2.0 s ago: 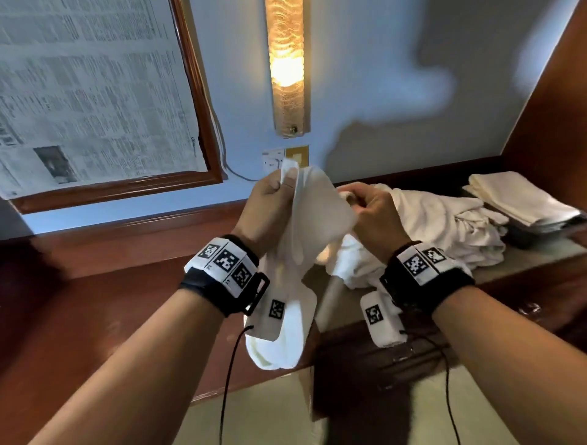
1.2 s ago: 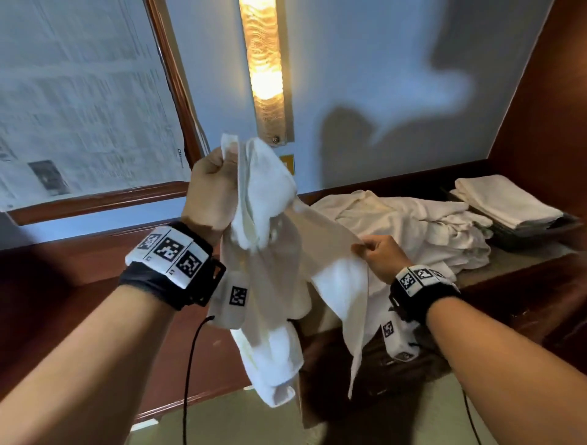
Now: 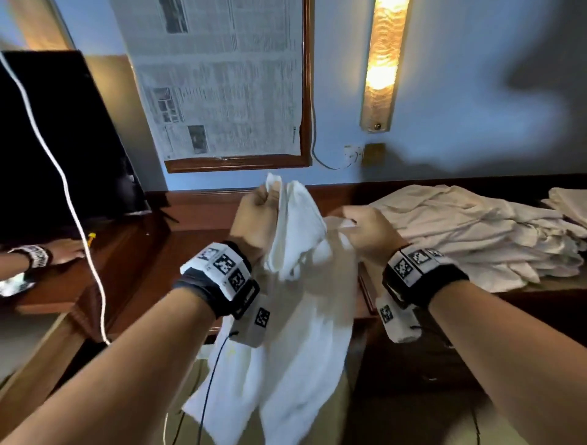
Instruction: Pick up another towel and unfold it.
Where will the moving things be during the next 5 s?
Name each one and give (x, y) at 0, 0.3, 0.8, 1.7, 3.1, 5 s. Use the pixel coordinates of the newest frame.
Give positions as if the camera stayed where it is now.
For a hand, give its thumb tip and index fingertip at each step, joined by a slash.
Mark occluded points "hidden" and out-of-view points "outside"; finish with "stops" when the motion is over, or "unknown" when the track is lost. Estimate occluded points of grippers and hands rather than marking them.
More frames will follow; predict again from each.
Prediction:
white hotel towel: (293, 312) (267, 310) (269, 284) (270, 223) (300, 262) (279, 276)
left hand: (277, 181)/(287, 204) (258, 198)/(274, 212) (253, 182)/(252, 192) (245, 85)/(250, 96) (276, 154)/(272, 172) unknown
right hand: (331, 228)/(330, 232) (305, 231)/(323, 238) (339, 208)/(343, 217) (255, 74)/(253, 82) (305, 236)/(319, 250) (391, 345)/(389, 351)

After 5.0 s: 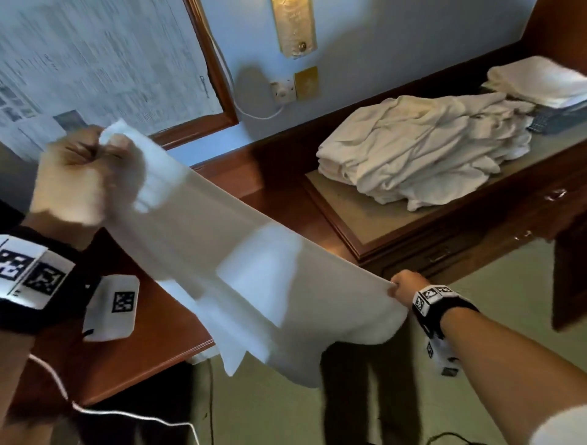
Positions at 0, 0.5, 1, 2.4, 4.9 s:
white hotel towel: (252, 266) (237, 286) (255, 237) (253, 254) (213, 241)
right hand: (393, 293)/(394, 301) (227, 166)/(231, 169) (193, 79)/(217, 82) (181, 126)/(203, 134) (273, 162)/(281, 161)

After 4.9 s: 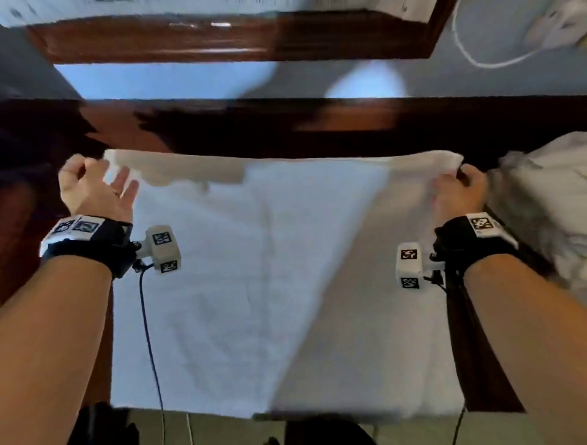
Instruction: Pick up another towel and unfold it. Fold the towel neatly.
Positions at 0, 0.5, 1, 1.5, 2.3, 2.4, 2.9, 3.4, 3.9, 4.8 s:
white hotel towel: (286, 284) (284, 290) (281, 273) (280, 273) (284, 264) (284, 263) (278, 284) (279, 288) (283, 313) (289, 256)
left hand: (93, 169)/(83, 158) (233, 279)/(214, 252) (230, 314)/(217, 280) (234, 309)/(222, 275) (242, 322)/(226, 288) (243, 321)/(228, 285) (227, 411)/(203, 352) (188, 417)/(208, 368) (162, 392)/(167, 402) (172, 256)/(187, 254)
right hand: (443, 172)/(451, 170) (368, 283)/(378, 259) (363, 304)/(376, 278) (358, 300)/(372, 272) (353, 320)/(366, 287) (354, 311)/(368, 280) (356, 399)/(375, 348) (414, 419)/(392, 376) (428, 405)/(424, 408) (404, 250)/(398, 245)

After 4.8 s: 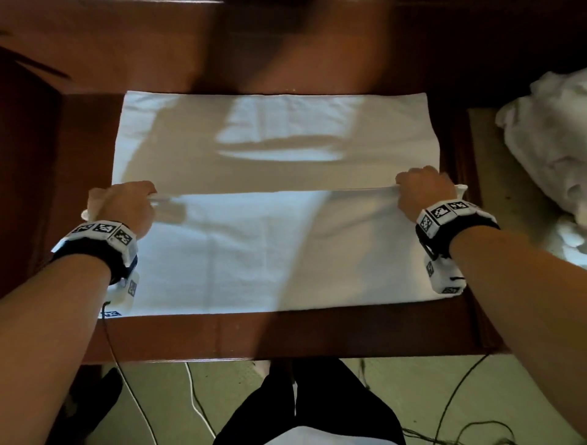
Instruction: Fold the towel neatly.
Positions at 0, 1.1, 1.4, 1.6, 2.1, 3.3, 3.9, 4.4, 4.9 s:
white hotel towel: (277, 202) (266, 232) (267, 231) (274, 229) (270, 233) (272, 256) (277, 222) (267, 279) (270, 274)
left hand: (134, 204)/(153, 201) (250, 306)/(239, 270) (272, 295)/(258, 257) (262, 290)/(259, 253) (182, 273)/(158, 243) (199, 172)/(200, 148) (185, 124)/(186, 126) (155, 275)/(161, 262) (193, 338)/(204, 302)
right hand: (409, 194)/(402, 188) (342, 280)/(344, 246) (343, 262)/(353, 231) (316, 279)/(320, 245) (327, 279)/(333, 243) (371, 166)/(367, 140) (396, 109)/(392, 106) (409, 249)/(404, 238) (407, 330)/(397, 298)

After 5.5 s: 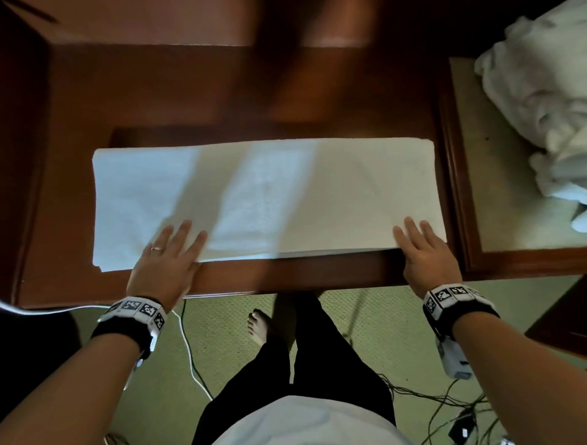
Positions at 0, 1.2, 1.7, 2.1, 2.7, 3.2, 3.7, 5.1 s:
white hotel towel: (268, 200) (269, 206) (263, 202) (258, 202) (260, 207) (354, 130) (333, 172) (334, 185)
left hand: (194, 263)/(200, 235) (203, 243)/(202, 210) (236, 224)/(230, 194) (241, 218)/(230, 188) (239, 222)/(228, 192) (240, 229)/(238, 218) (226, 213)/(225, 213) (258, 250)/(272, 230)
right hand: (414, 258)/(398, 233) (286, 244)/(282, 217) (265, 222)/(268, 193) (409, 212)/(422, 194) (403, 212)/(409, 216) (509, 1)/outside (317, 224)/(316, 226) (354, 283)/(356, 264)

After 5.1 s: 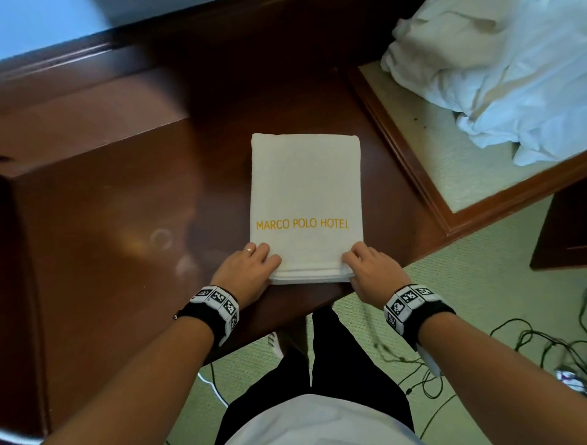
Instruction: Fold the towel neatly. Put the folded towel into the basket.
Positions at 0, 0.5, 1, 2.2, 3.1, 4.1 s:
white hotel towel: (306, 207) (307, 205) (307, 211) (309, 222) outside outside
left hand: (263, 289)/(268, 267) (295, 274)/(281, 258) (282, 264)/(277, 236) (289, 246)/(281, 250) outside outside
right hand: (358, 285)/(353, 267) (346, 249)/(357, 252) (333, 245)/(332, 219) (337, 232)/(347, 234) outside outside

